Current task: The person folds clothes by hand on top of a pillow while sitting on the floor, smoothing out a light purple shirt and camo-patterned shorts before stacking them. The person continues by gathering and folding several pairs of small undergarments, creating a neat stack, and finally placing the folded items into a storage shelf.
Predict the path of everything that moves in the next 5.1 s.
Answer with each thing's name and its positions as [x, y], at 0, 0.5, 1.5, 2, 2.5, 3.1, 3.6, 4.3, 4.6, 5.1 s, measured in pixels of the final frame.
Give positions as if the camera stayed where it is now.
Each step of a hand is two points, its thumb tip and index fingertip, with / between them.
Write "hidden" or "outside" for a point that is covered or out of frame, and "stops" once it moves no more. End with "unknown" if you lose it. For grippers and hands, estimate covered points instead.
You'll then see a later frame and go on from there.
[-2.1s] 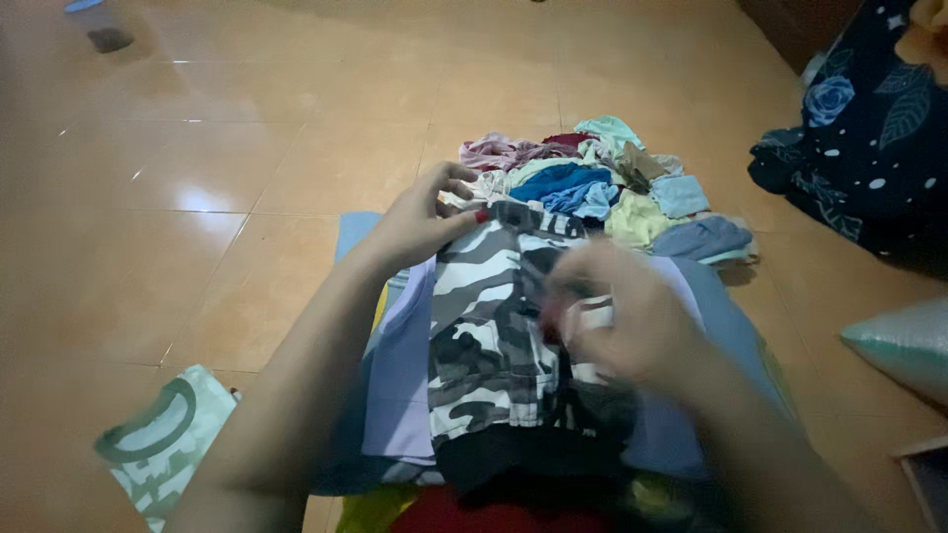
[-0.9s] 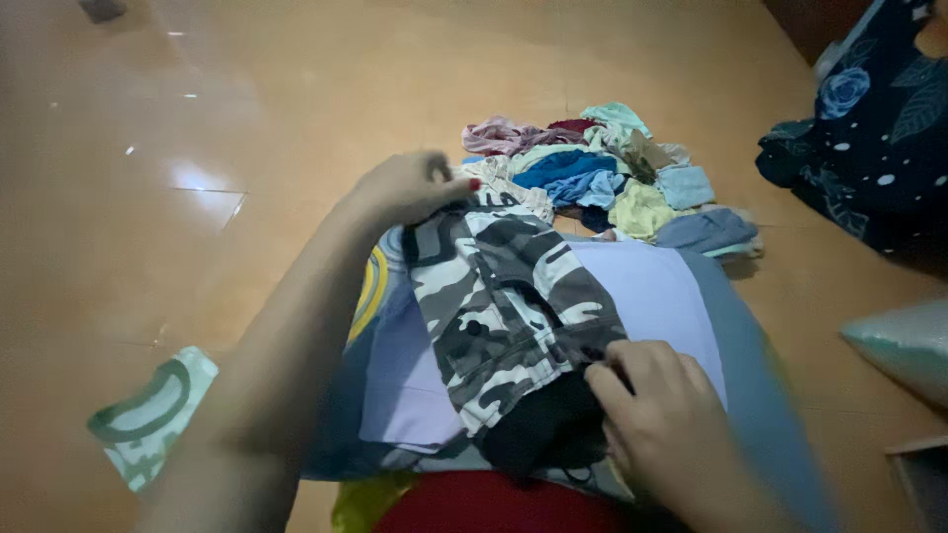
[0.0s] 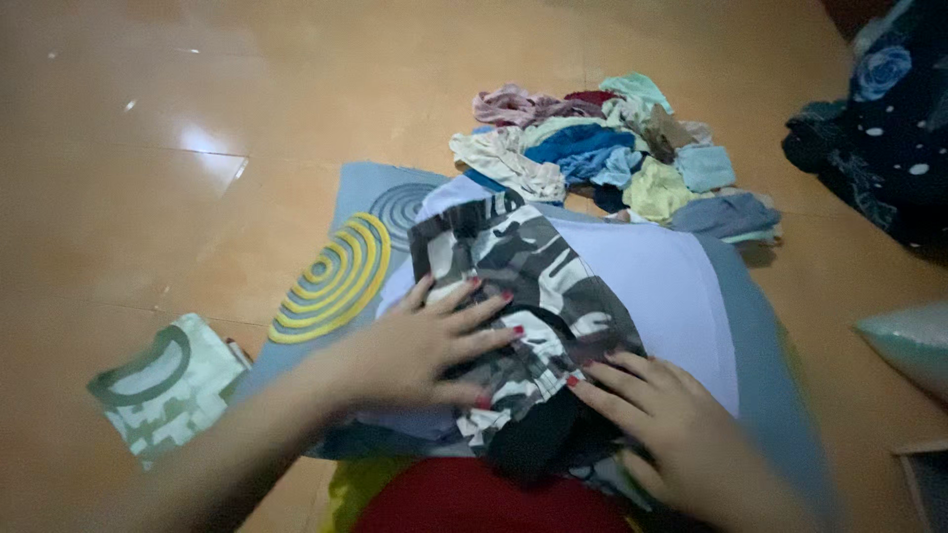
camouflage shorts: [526, 318] [538, 338] [518, 304] [535, 306] [527, 308] [530, 307] [551, 261] [536, 306] [530, 319] [525, 329]
left hand: [483, 405]/[520, 328] [478, 420]/[524, 395] [454, 264]/[437, 215] [440, 331]/[457, 313] [437, 389]/[446, 349] [431, 325]/[475, 306] [487, 230]/[483, 232] [436, 359]/[438, 345] [424, 375]/[411, 369] [432, 349]/[482, 318]
right hand: [624, 455]/[575, 382] [639, 481]/[607, 391] [622, 287]/[628, 268] [599, 367]/[616, 355] [558, 442]/[539, 404] [599, 381]/[566, 341] [610, 274]/[604, 276] [609, 391]/[589, 363] [605, 424]/[601, 411] [607, 380]/[565, 346]

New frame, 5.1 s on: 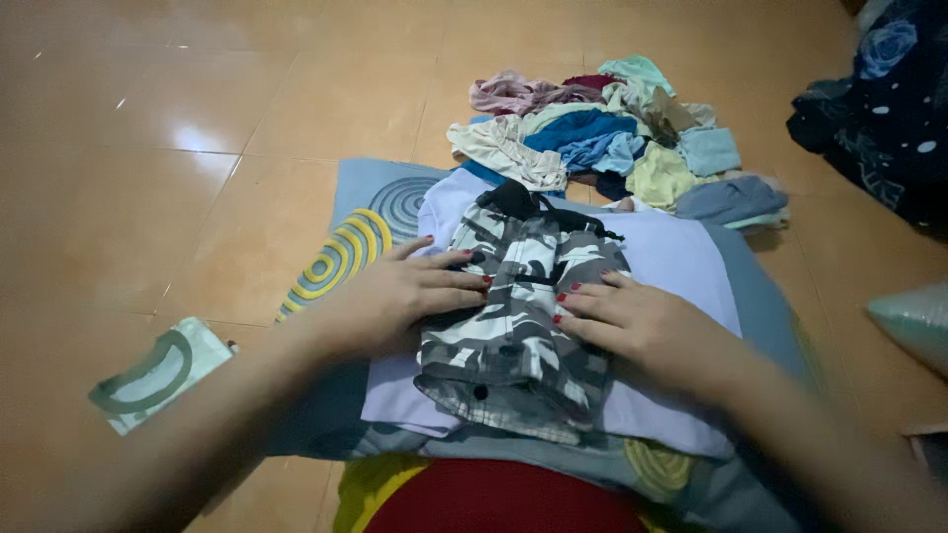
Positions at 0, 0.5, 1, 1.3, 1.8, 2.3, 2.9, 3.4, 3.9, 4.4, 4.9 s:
camouflage shorts: [521, 308] [541, 262] [542, 266] [543, 262] [547, 241] [587, 220] [603, 241] [606, 237] [592, 251] [577, 233] [458, 245]
left hand: [427, 333]/[477, 299] [481, 221]/[463, 237] [480, 233]/[454, 221] [474, 249]/[439, 241] [468, 283]/[453, 266] [468, 233]/[449, 227] [514, 274]/[511, 267] [484, 249]/[487, 236] [503, 265]/[492, 262] [515, 200]/[479, 173] [395, 215]/[355, 154]
right hand: [608, 356]/[564, 323] [606, 261]/[601, 281] [600, 274]/[631, 252] [611, 279]/[634, 240] [616, 273]/[613, 229] [665, 252]/[649, 229] [656, 277]/[650, 230] [660, 279]/[655, 234] [665, 257]/[644, 262] [639, 225]/[636, 164] [530, 245]/[534, 183]

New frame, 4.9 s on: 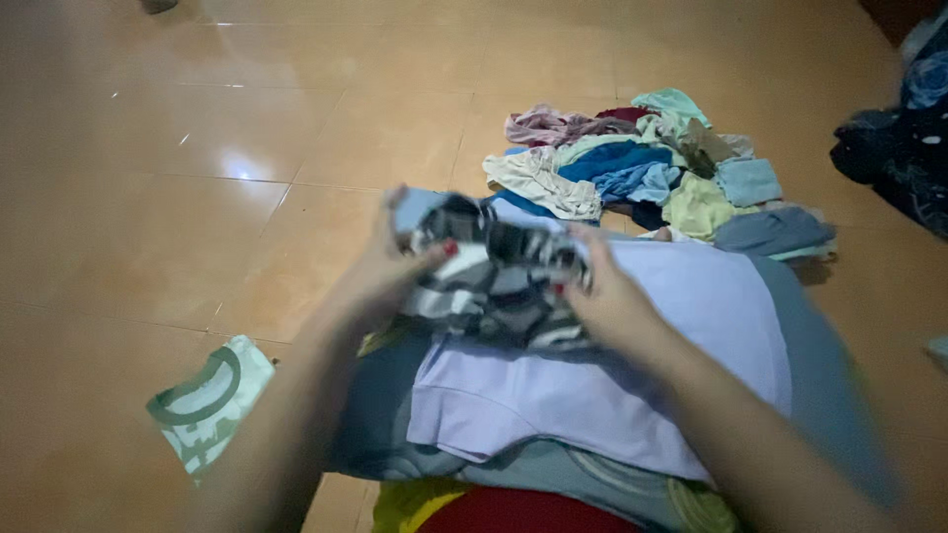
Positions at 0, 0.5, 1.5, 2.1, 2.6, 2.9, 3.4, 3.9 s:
camouflage shorts: [496, 277] [490, 288] [492, 275] [554, 258] stops
light purple shirt: [600, 363] [600, 363] [600, 363] [616, 301] [630, 304] [622, 305] [613, 316] [635, 314]
left hand: [437, 246]/[401, 188] [438, 247]/[424, 188] [402, 340]/[474, 319] [466, 269]/[451, 266] [513, 176]/[480, 152] [542, 182]/[516, 164] [521, 227]/[507, 166] [483, 244]/[503, 207]
right hand: [563, 277]/[568, 219] [553, 300]/[558, 252] [756, 449]/[691, 405] [772, 344]/[790, 340] [814, 301]/[839, 264] [717, 246]/[736, 230] [723, 278]/[739, 251] [791, 298]/[786, 280]

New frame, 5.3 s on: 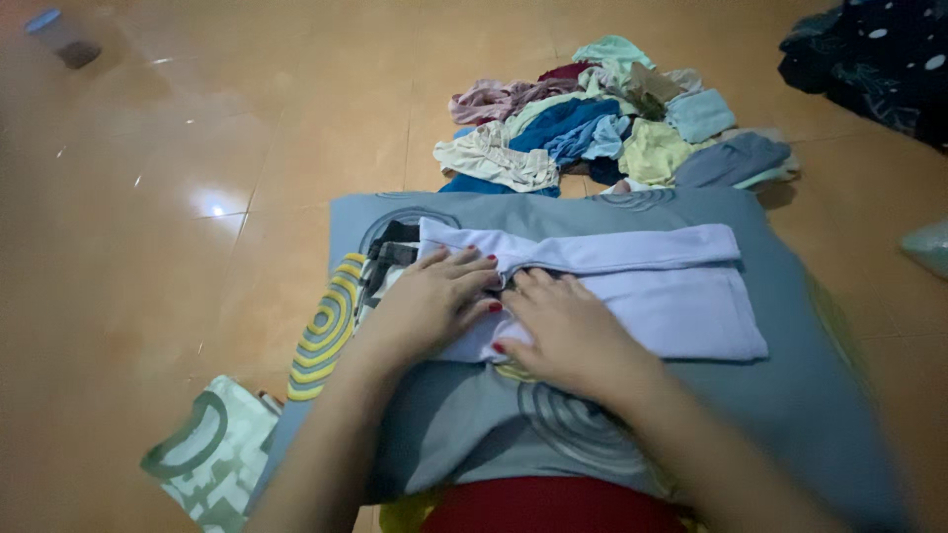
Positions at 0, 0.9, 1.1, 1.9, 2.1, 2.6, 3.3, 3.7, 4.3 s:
camouflage shorts: [390, 262] [390, 262] [390, 262] [399, 230] hidden hidden hidden [312, 234] [355, 239]
light purple shirt: [578, 289] [572, 290] [578, 292] [454, 296] [438, 287] [429, 277] [418, 280] [353, 323] [388, 322]
left hand: [489, 307]/[494, 275] [560, 332]/[543, 246] [552, 338]/[542, 266] [396, 225]/[398, 195] [395, 255]/[380, 206] [368, 223]/[331, 161] [330, 325]/[334, 283] [269, 264]/[342, 251] [291, 252]/[332, 246]
right hand: [506, 345]/[510, 299] [703, 327]/[711, 233] [716, 329]/[716, 244] [404, 272]/[405, 202] [406, 269]/[404, 214] [451, 328]/[446, 259] [460, 273]/[442, 247] [343, 408]/[304, 375] [487, 325]/[489, 330]

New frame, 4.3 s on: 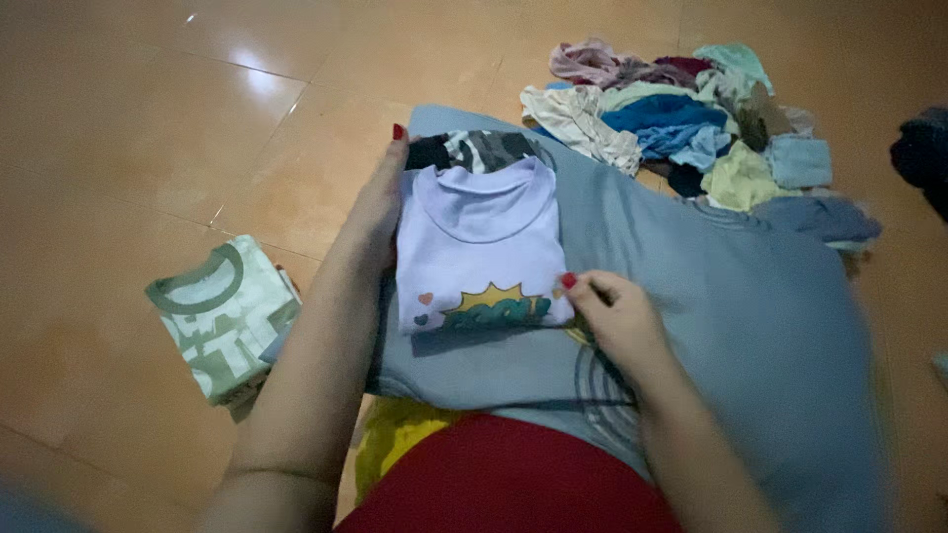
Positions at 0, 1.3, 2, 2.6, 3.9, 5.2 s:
camouflage shorts: [471, 150] [458, 157] [458, 157] [447, 169] [208, 321] [230, 281]
light purple shirt: [481, 249] [470, 253] [470, 253] [457, 266] [239, 383] [254, 382]
left hand: [399, 140]/[431, 149] [438, 248]/[439, 188] [357, 230]/[370, 222] [426, 242]/[453, 238] [221, 378]/[225, 357] [287, 357]/[245, 329]
right hand: [571, 286]/[567, 292] [499, 259]/[495, 204] [596, 215]/[586, 195] [531, 263]/[535, 218] [601, 231]/[562, 224] [591, 263]/[588, 247]

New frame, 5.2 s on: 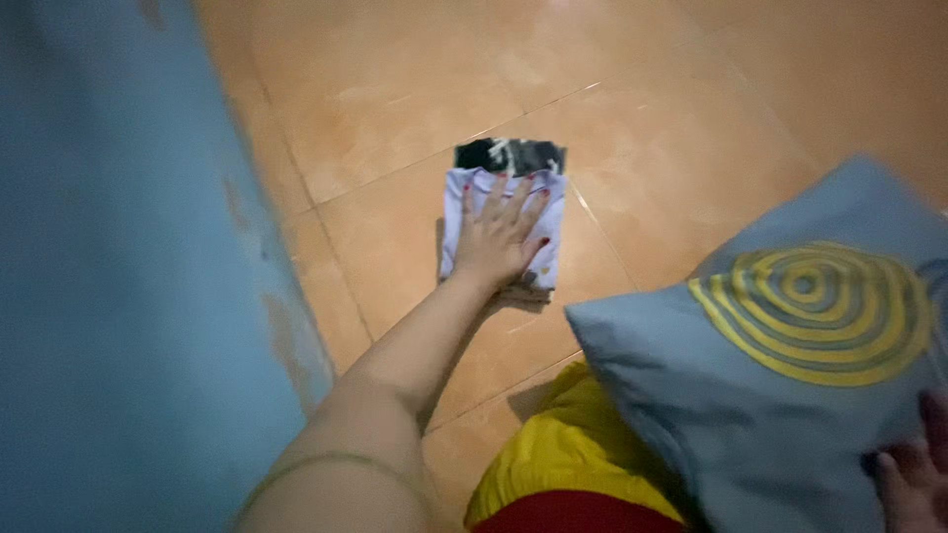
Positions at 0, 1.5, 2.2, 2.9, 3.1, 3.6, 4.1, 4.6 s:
left hand: [540, 238]/[538, 189] outside outside outside outside outside outside outside
right hand: [869, 443]/[886, 426] outside outside outside outside outside outside outside

